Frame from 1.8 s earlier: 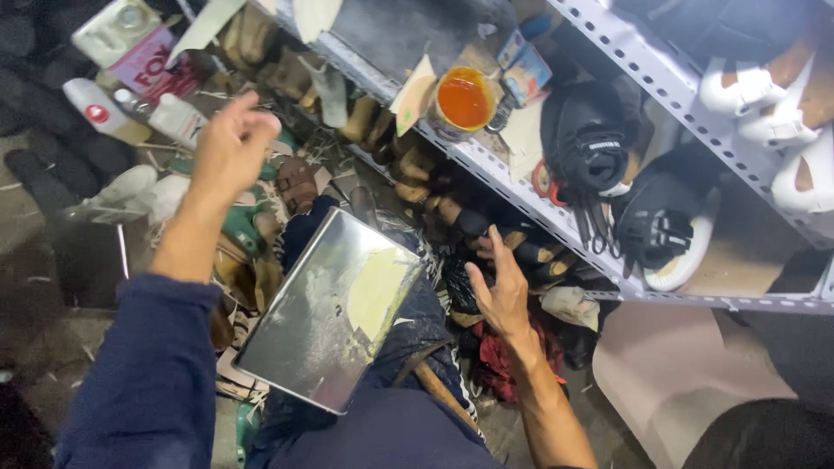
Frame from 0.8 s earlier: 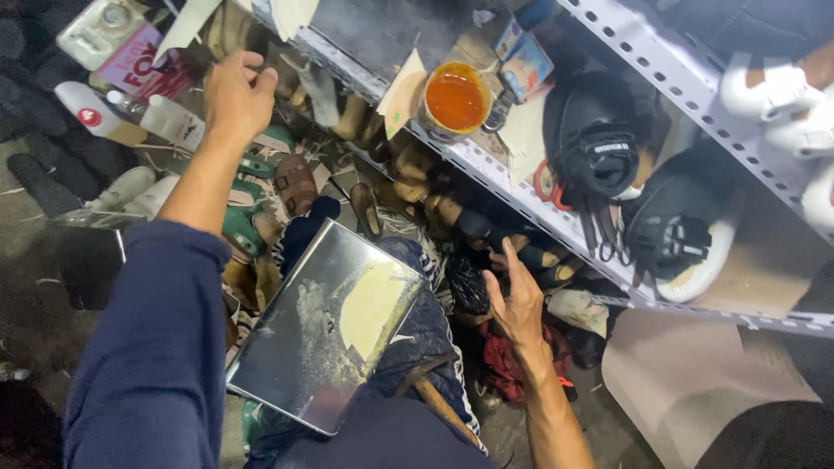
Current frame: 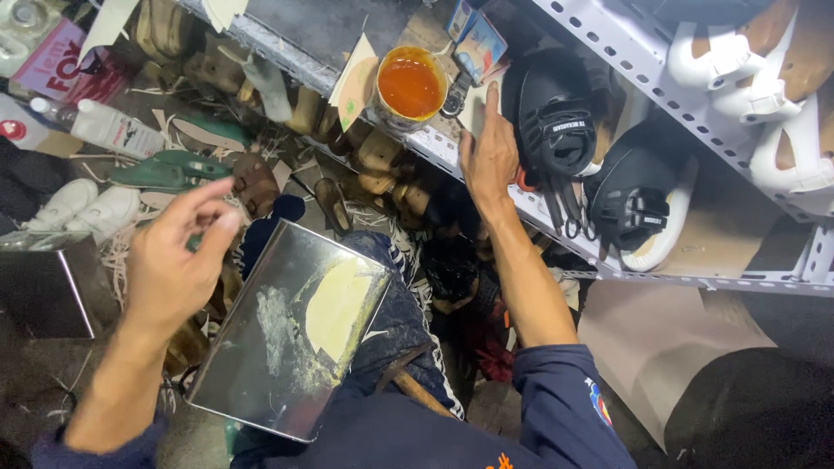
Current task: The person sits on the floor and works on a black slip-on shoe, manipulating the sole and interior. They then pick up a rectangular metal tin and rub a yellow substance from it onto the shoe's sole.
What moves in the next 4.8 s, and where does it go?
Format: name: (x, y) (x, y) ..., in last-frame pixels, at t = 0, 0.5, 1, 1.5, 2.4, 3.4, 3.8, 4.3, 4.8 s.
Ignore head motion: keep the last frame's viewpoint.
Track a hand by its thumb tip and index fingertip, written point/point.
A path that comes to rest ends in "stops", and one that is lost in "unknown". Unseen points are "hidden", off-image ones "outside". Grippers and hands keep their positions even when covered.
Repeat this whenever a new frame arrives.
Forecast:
cream half-moon stiffener piece: (477, 109) (483, 100) (478, 115) (470, 126) (248, 293) (244, 270) (244, 270) (246, 269) (317, 275)
left hand: (236, 211)/(234, 181) (203, 265)/(195, 233) (215, 256)/(210, 220) (235, 266)/(229, 232) (222, 320)/(223, 296) (218, 294)/(201, 272) (222, 294)/(204, 272) (227, 293)/(209, 272) (299, 283)/(287, 261)
right hand: (468, 129)/(494, 90) (479, 139)/(479, 112) (474, 151)/(485, 119) (499, 153)/(503, 133) (395, 113)/(410, 54) (320, 276)/(309, 242) (322, 344)/(307, 310) (311, 329)/(289, 286) (400, 261)/(378, 224)

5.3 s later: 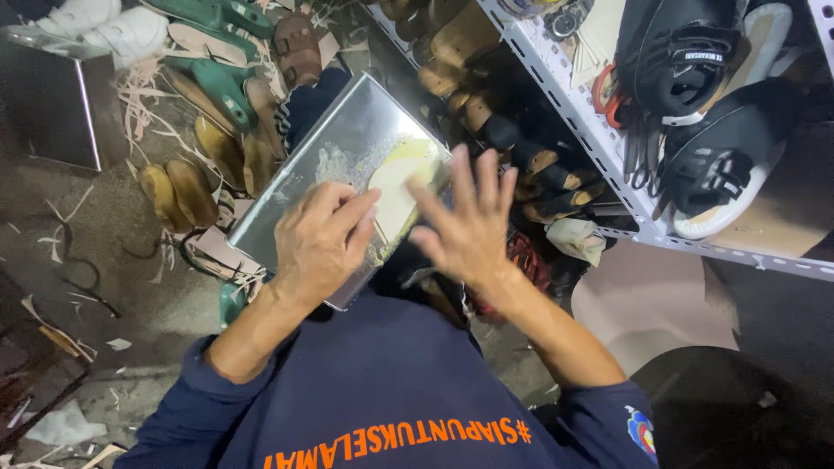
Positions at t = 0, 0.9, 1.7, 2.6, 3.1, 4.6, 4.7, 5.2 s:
cream half-moon stiffener piece: (399, 195) (280, 171) (299, 175) (322, 180) (362, 188) (391, 188) stops
left hand: (376, 211)/(382, 194) (243, 197)/(246, 180) (250, 191)/(259, 185) (278, 188)/(279, 192) (312, 187)/(316, 191) (316, 196)/(316, 171) (312, 194)/(312, 170) (310, 190)/(309, 163)
right hand: (410, 234)/(409, 179) (524, 1)/outside (389, 269)/(379, 232) (480, 160)/(469, 124) outside (377, 238)/(361, 183) (382, 244)/(357, 198) (402, 266)/(382, 229)

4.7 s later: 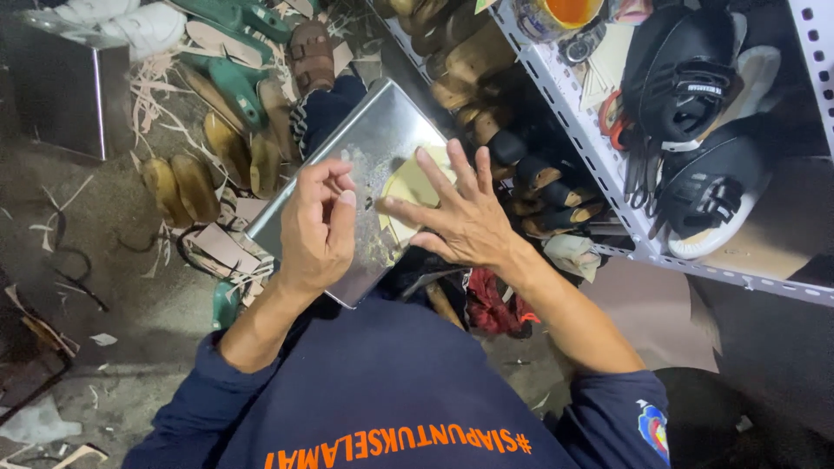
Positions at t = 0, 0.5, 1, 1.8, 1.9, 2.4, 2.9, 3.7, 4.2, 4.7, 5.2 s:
cream half-moon stiffener piece: (412, 190) (412, 190) (412, 193) (419, 184) (421, 183) (433, 193) (484, 209) (403, 196) (402, 196) (402, 188) (402, 188)
left hand: (344, 189)/(346, 166) (342, 185)/(344, 159) (382, 205)/(379, 186) (398, 222)/(374, 181) (405, 225)/(380, 190) (429, 246)/(411, 199) (364, 220)/(340, 166) (382, 242)/(381, 201) (386, 243)/(391, 210) (388, 229)/(362, 175) (378, 228)/(356, 198)
right hand: (403, 243)/(381, 197) (418, 266)/(403, 228) (472, 191)/(498, 149) (417, 249)/(444, 206) (420, 248)/(446, 206) (408, 246)/(441, 209) (494, 214)/(504, 213) (418, 179)/(429, 178) (426, 175)/(456, 146) (516, 29)/outside (542, 83)/(558, 65)

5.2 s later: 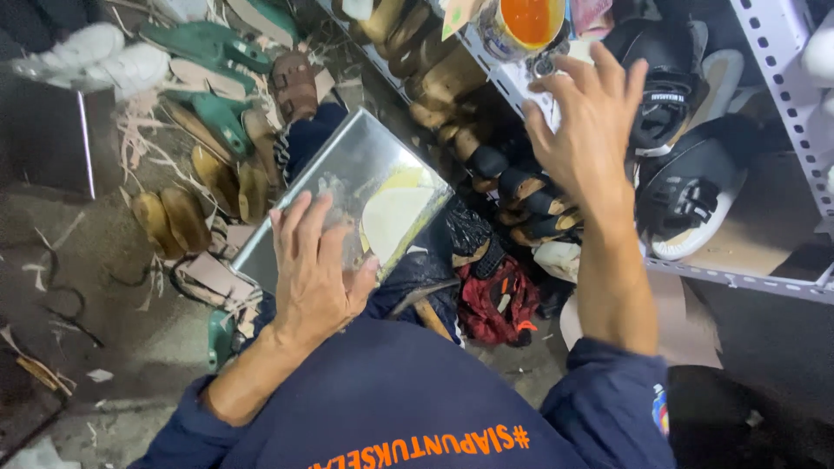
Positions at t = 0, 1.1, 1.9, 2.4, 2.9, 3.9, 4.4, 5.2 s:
left hand: (374, 258)/(350, 230) (363, 260)/(345, 211) (360, 256)/(350, 242) (361, 250)/(338, 202) (361, 252)/(337, 201) (355, 249)/(332, 198) (356, 241)/(333, 189) outside
right hand: (525, 109)/(539, 91) (396, 290)/(379, 250) (525, 39)/outside (410, 225)/(406, 189) (391, 238)/(391, 188) (419, 234)/(422, 184) (419, 260)/(416, 220) (499, 224)/(533, 194)

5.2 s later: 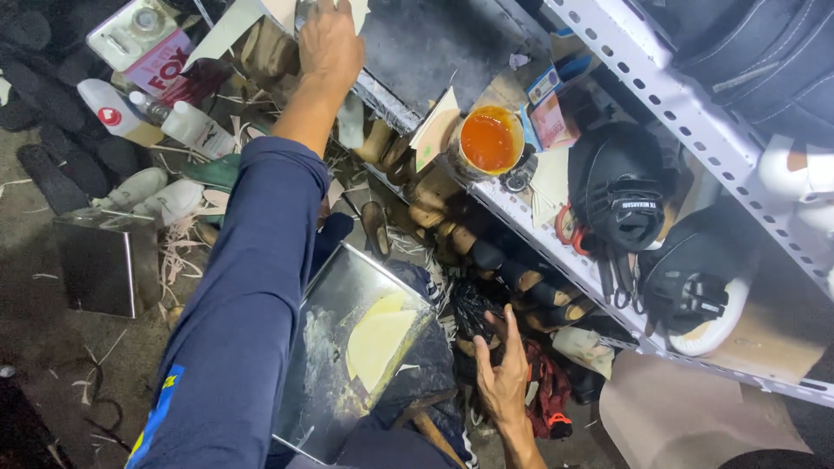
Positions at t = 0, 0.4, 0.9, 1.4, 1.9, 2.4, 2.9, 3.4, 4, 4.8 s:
cream half-moon stiffener piece: (354, 13) (347, 30) (268, 112) (304, 362) (373, 350) (369, 356) (362, 367) stops
left hand: (362, 36)/outside (325, 45)/(335, 33) (245, 113)/(264, 97) (313, 324)/(354, 284) (376, 410)/(367, 357) (375, 414)/(365, 362) (330, 421)/(313, 355) (306, 415)/(301, 355) (285, 428)/(289, 371) (271, 419)/(269, 374)
right hand: (479, 340)/(510, 307) (486, 322)/(518, 293) (454, 184)/(474, 127) (481, 230)/(492, 215) (429, 359)/(429, 323) (387, 355)/(371, 318) (384, 362)/(370, 314) (385, 440)/(371, 395) (369, 377)/(361, 356) (388, 326)/(390, 323)

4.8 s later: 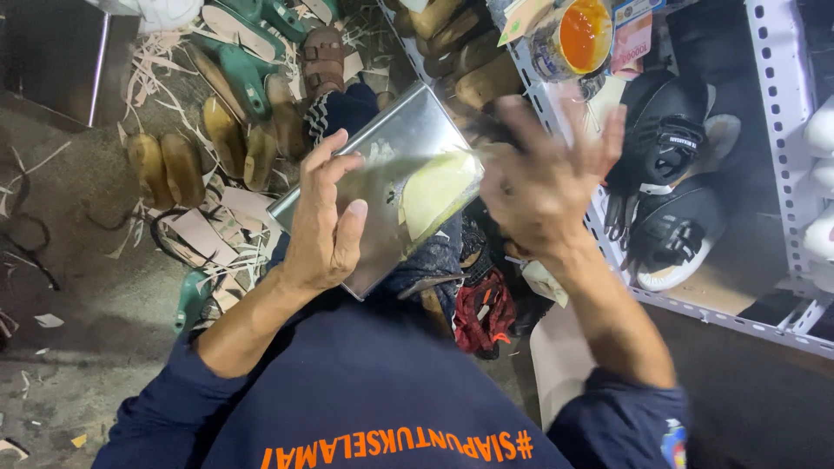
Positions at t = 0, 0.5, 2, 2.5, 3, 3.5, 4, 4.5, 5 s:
left hand: (357, 203)/(361, 161) (374, 207)/(379, 164) (418, 241)/(422, 198) (417, 244)/(412, 194) (423, 239)/(417, 199) (419, 240)/(413, 194) (401, 230)/(393, 183) (417, 235)/(409, 186) (417, 228)/(407, 168)
right hand: (486, 153)/(490, 150) (459, 188)/(464, 192) (561, 90)/(616, 48) (577, 82)/(606, 52) (460, 188)/(454, 149) (446, 203)/(453, 150) (414, 262)/(401, 217) (530, 187)/(561, 164) (622, 122)/(674, 90)

